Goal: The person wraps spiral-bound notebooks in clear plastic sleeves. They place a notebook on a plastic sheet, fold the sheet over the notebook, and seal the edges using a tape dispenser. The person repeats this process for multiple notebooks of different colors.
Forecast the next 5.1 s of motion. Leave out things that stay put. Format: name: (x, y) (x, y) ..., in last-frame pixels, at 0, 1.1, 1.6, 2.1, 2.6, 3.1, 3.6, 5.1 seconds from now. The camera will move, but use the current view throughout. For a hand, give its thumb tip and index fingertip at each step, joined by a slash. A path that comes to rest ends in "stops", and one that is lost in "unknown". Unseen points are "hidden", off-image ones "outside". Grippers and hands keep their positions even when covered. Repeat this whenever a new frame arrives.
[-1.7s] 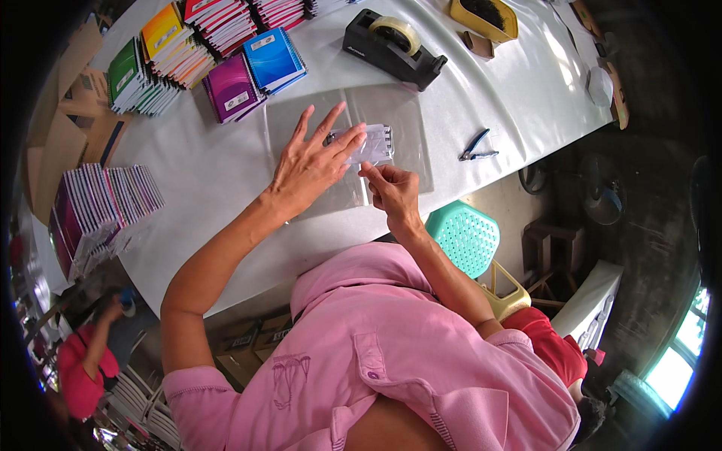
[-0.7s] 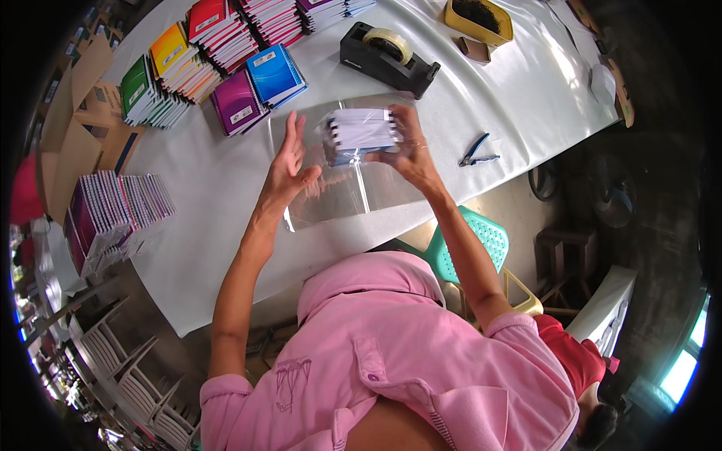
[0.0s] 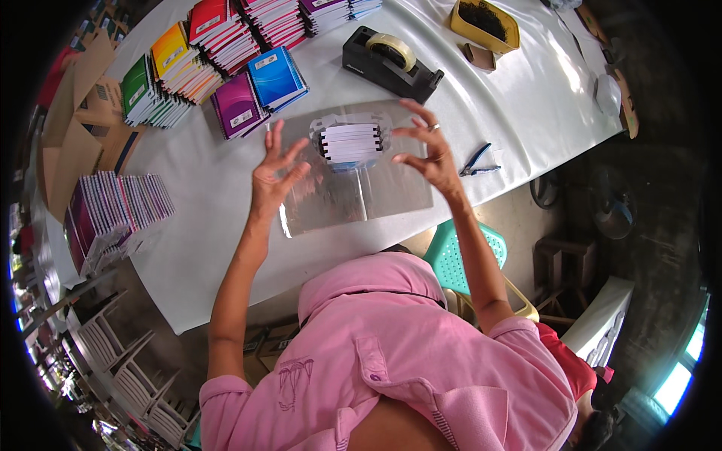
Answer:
plastic-wrapped notebook bundle with purple cover: (351, 145) (350, 146) (352, 145) (353, 149) (358, 152) (353, 154) (356, 148) (361, 177)
left hand: (309, 167)/(303, 139) (336, 172)/(342, 144) (334, 149)/(343, 131) (332, 152)/(349, 136) (327, 167)/(356, 141) (323, 169)/(350, 142) (325, 166)/(353, 140) (322, 181)/(316, 156)
right hand: (391, 165)/(391, 135) (366, 168)/(369, 148) (360, 149)/(372, 136) (362, 148)/(359, 138) (436, 74)/(439, 69) (447, 91)/(446, 94) (360, 160)/(367, 176) (360, 181)/(369, 160)

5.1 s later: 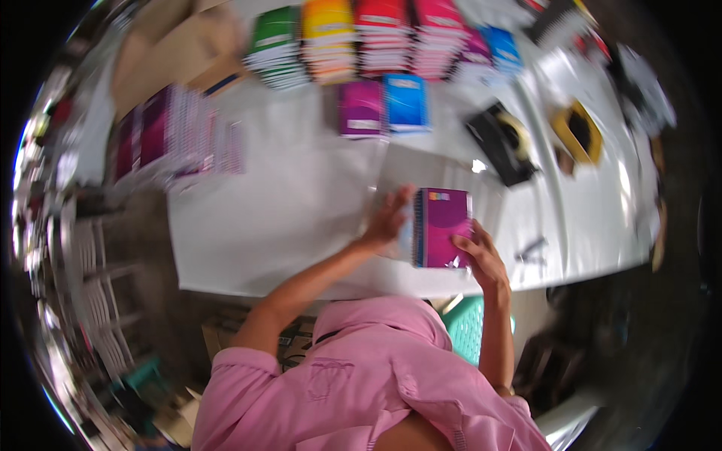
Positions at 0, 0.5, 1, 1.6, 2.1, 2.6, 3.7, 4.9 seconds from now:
plastic-wrapped notebook bundle with purple cover: (441, 228) (154, 103) (173, 128) stops
stack of assorted spiral notebooks: hidden hidden hidden hidden hidden hidden (356, 133) (318, 139)
left hand: (406, 216)/(410, 191) (310, 215)/(310, 197) (123, 204)/(115, 209) (402, 228)/(416, 205) (480, 225)/(497, 201) (479, 207)/(494, 179) (335, 113)/(359, 115) (307, 127)/(321, 123)
right hand: (456, 237)/(458, 219) (142, 103)/(168, 92) (142, 109)/(160, 72) (461, 223)/(474, 206) (510, 183)/(530, 164) (525, 149)/(548, 119) (411, 110)/(429, 111) (389, 102)/(401, 102)

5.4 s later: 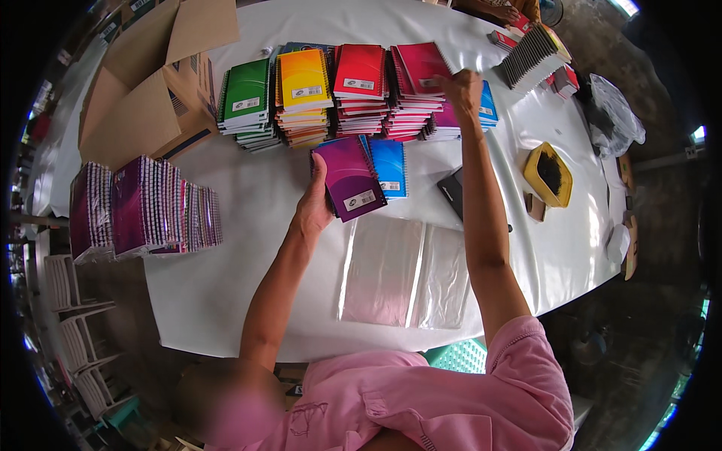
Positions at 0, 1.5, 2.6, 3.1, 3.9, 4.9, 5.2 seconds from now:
stack of assorted spiral notebooks: (350, 177) (295, 200) (282, 194) (290, 211) (265, 183) (283, 204) (312, 182)
yellow spiral notebook: (303, 78) (260, 148) hidden hidden hidden hidden hidden
green spiral notebook: hidden hidden (233, 97) (247, 180) (218, 160) hidden hidden
red spiral notebook: hidden (311, 75) (311, 75) (311, 75) (311, 75) (311, 75) (326, 93)
left hand: (315, 154)/(344, 153) (246, 186)/(279, 173) (247, 194)/(269, 184) (239, 202)/(278, 186) (237, 179)/(254, 168) (250, 206)/(275, 190) (278, 177)/(304, 172)
right hand: (438, 73)/(457, 78) (300, 122)/(275, 129) (254, 123)/(243, 100) (258, 137)/(238, 136) (253, 136)/(253, 121) (318, 128)/(313, 98) (387, 94)/(369, 85)

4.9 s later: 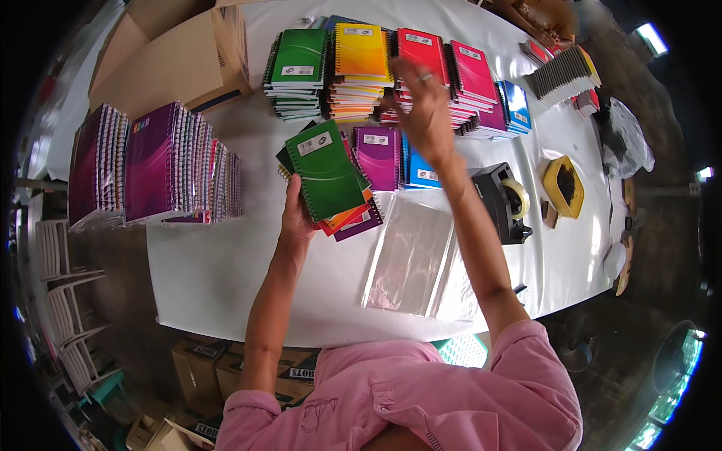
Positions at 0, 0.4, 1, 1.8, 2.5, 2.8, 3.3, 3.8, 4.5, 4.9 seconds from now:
stack of assorted spiral notebooks: (328, 177) (361, 160) (421, 178) (455, 232) (444, 260) (446, 256) (442, 267) (443, 266) (447, 266) (435, 259)
red spiral notebook: (422, 54) (438, 76) (433, 174) hidden hidden hidden hidden hidden hidden hidden
blue spiral notebook: (516, 105) (516, 105) (525, 110) (469, 236) hidden hidden hidden hidden hidden hidden
left hand: (294, 174)/(319, 161) (328, 148)/(351, 148) (387, 166)/(404, 164) (436, 228)/(441, 204) (437, 284)/(431, 223) (431, 274)/(430, 223) (423, 280)/(427, 239) (418, 274)/(427, 242) (432, 269)/(430, 252) (428, 255)/(423, 250)
right hand: (387, 106)/(391, 75) (467, 91)/(455, 78) (518, 118)/(532, 123) (476, 261)/(473, 210) (429, 289)/(460, 246) (432, 283)/(464, 245) (432, 290)/(462, 256) (433, 287)/(462, 255) (455, 280)/(462, 251) (444, 263)/(456, 261)

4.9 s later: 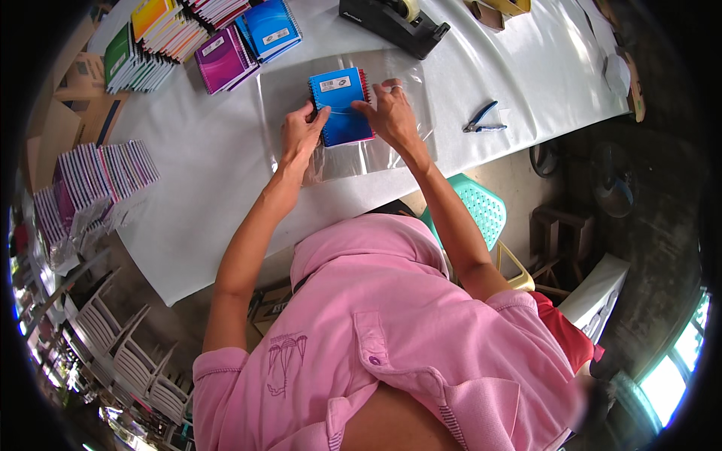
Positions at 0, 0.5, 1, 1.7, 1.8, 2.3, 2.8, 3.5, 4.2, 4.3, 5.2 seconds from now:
clear plastic sheet: (346, 118) (350, 118) (353, 115) (348, 113) (349, 110) (344, 110) (343, 115) (333, 115) (333, 113) (335, 113) (344, 111)
left hand: (328, 106)/(327, 106) (329, 108)/(325, 106) (330, 110)/(322, 101) (330, 106)/(304, 83) (333, 103)/(307, 84) (337, 113)/(313, 90) (336, 116)/(314, 96) (300, 151)/(288, 123) (322, 150)/(317, 101) (318, 128)/(329, 84) (334, 104)/(355, 97)
right hand: (351, 105)/(374, 100) (409, 114)/(425, 107) (426, 119)/(437, 113) (356, 130)/(354, 118) (340, 132)/(340, 126) (349, 45)/(336, 38) (432, 112)/(422, 92) (362, 128)/(342, 117) (333, 133)/(339, 132) (333, 133)/(338, 131) (352, 145)/(339, 138)

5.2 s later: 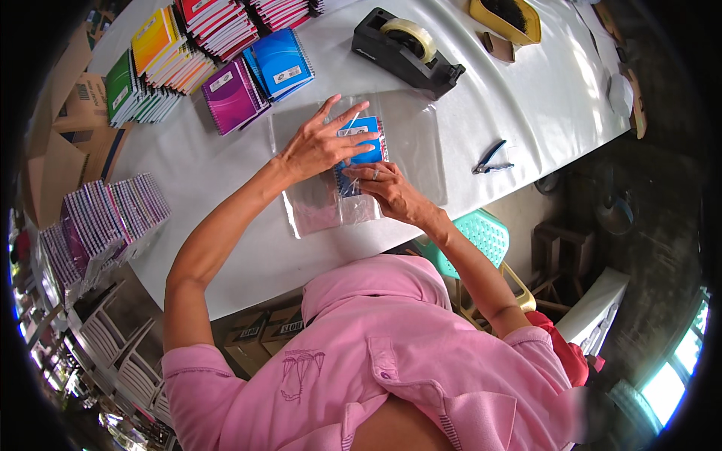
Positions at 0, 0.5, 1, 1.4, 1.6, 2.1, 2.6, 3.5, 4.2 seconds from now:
left hand: (349, 151)/(370, 145) (344, 149)/(372, 84) (342, 150)/(379, 84) (342, 151)/(370, 83) (343, 149)/(367, 81) (350, 143)/(380, 82) (349, 156)/(327, 127) (346, 178)/(354, 156) (353, 152)/(358, 121)
right hand: (366, 192)/(354, 186) (391, 206)/(383, 201) (444, 67)/(441, 67) (462, 90)/(459, 91) (455, 106)/(460, 101) (360, 158)/(368, 140) (362, 159)/(380, 123) (370, 191)/(378, 155) (375, 152)/(373, 134)

